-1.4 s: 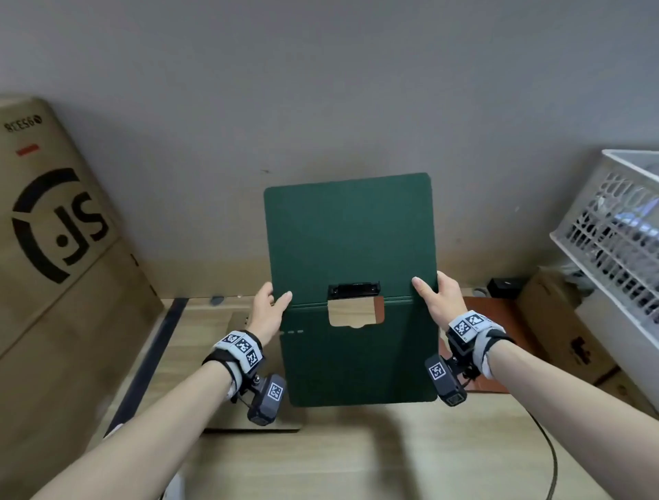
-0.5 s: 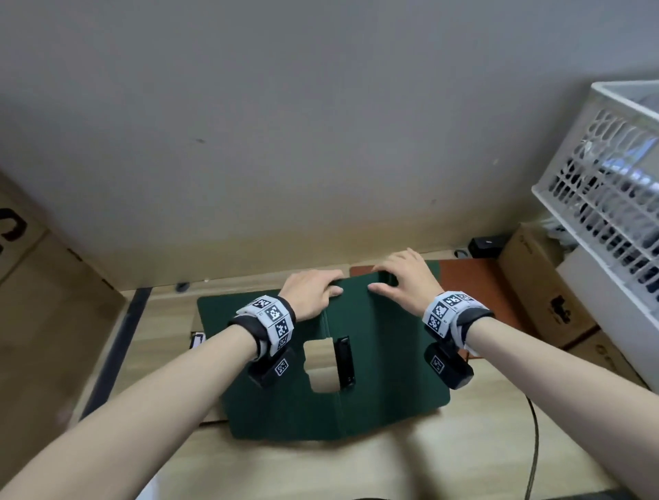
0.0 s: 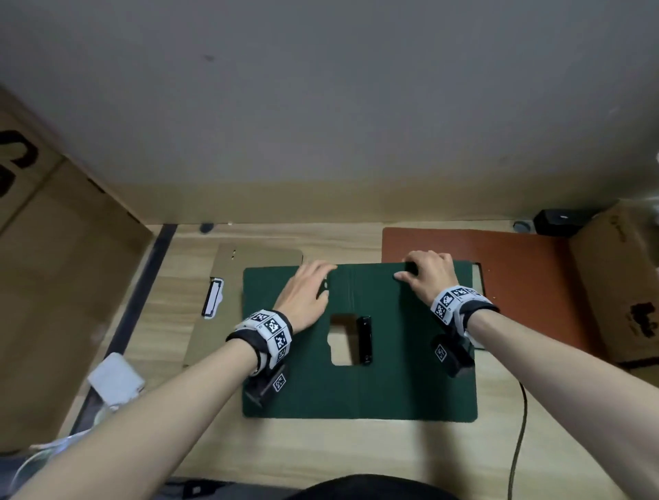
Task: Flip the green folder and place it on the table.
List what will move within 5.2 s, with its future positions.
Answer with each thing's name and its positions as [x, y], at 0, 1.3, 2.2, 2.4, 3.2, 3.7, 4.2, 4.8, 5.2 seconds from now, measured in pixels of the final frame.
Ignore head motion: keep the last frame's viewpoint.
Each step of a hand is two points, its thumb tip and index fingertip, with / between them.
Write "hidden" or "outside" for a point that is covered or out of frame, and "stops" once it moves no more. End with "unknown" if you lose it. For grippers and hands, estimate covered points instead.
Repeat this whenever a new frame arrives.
green clipboard folder: [359, 341] [354, 348] [341, 362] [344, 358] [424, 375] [414, 364] [372, 338] [245, 293] [230, 298]
left hand: [325, 291]/[334, 266] [305, 362]/[312, 335] [253, 366]/[249, 362] [264, 350]/[254, 358] [403, 350]/[408, 356] [350, 390]/[347, 375] [335, 351]/[327, 344] [216, 321]/[212, 317] [204, 323]/[196, 317]
right hand: [394, 272]/[404, 263] [399, 372]/[398, 335] [388, 384]/[388, 343] [383, 382]/[385, 340] [462, 341]/[448, 353] [452, 382]/[459, 369] [410, 377]/[422, 363] [299, 323]/[315, 309] [284, 325]/[299, 310]

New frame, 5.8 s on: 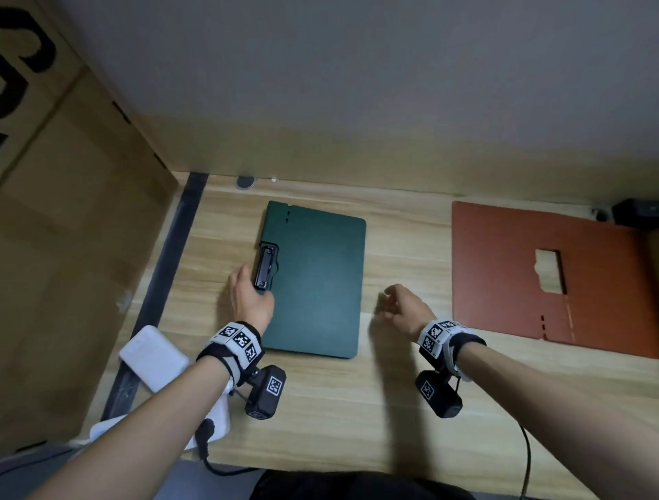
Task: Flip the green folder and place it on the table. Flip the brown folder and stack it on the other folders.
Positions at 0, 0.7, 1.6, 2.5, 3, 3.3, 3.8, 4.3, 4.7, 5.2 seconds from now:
green clipboard folder: [312, 279] [348, 290] stops
reddish-brown clipboard folder: [561, 278] [561, 278] [521, 314] [508, 311] [517, 305] [554, 273] [529, 285] [447, 330] [397, 311] [401, 301]
left hand: [264, 293]/[249, 263] [417, 337]/[414, 317] [434, 337]/[426, 344] [424, 351]/[426, 355] [441, 316]/[431, 319] [465, 272]/[461, 280] [460, 239]/[414, 235] [380, 300]/[354, 295] [336, 291]/[307, 287] [394, 279]/[396, 276]
right hand: [383, 315]/[388, 295] [509, 378]/[512, 343] [506, 406]/[482, 380] [538, 400]/[531, 350] [553, 392]/[536, 341] [621, 324]/[598, 302] outside [499, 267]/[494, 251] [459, 366]/[455, 315] [453, 337]/[454, 300]

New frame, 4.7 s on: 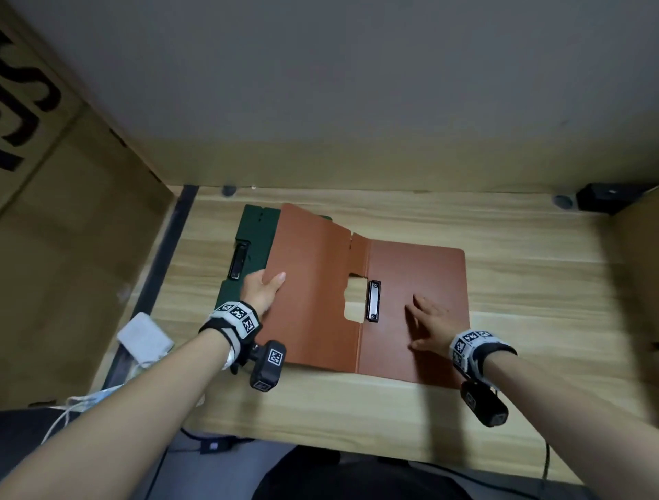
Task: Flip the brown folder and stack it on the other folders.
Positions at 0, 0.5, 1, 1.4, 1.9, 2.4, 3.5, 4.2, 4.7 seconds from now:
green clipboard folder: [250, 258] [250, 258] [250, 258] [250, 258] [250, 258] [250, 258] hidden hidden [301, 121]
reddish-brown clipboard folder: [366, 301] [369, 291] [410, 293] [413, 302] [408, 287] [316, 269] [279, 270] [306, 275] [360, 220]
left hand: [286, 274]/[266, 274] [321, 257]/[329, 256] [392, 285]/[394, 286] [366, 330]/[358, 311] [366, 307]/[361, 295] [265, 291]/[265, 280] [248, 271]/[228, 260] [274, 255]/[256, 260] [321, 214]/[307, 208]
right hand: [410, 345]/[409, 299] [398, 316]/[404, 284] [465, 289]/[449, 295] [469, 355]/[469, 334] [442, 333]/[456, 306] [346, 296]/[364, 275] [308, 277]/[323, 273] [332, 269]/[347, 276] [400, 224]/[411, 206]

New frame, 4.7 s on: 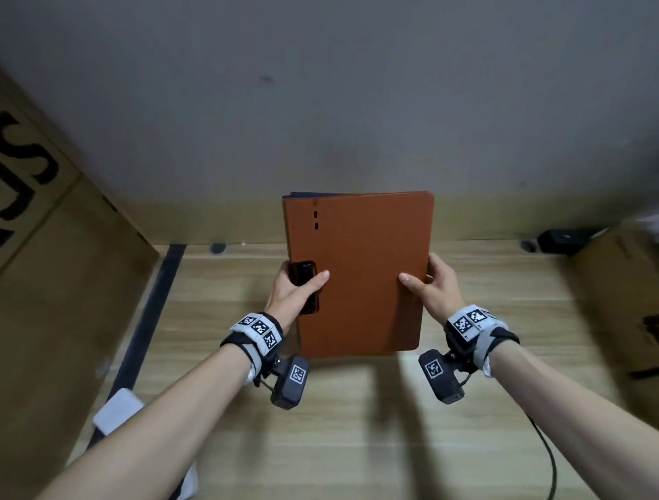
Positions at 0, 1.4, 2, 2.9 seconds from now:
green clipboard folder: [314, 195] [392, 259] [397, 268] hidden
reddish-brown clipboard folder: [359, 274] [406, 307] [417, 314] [325, 289]
khaki clipboard folder: hidden [405, 252] [418, 266] hidden
left hand: [326, 273]/[310, 267] [347, 241]/[349, 245] [405, 293]/[382, 262] [289, 277]/[282, 288]
right hand: [401, 279]/[409, 261] [467, 245]/[465, 264] [439, 314]/[443, 294] [356, 280]/[359, 280]

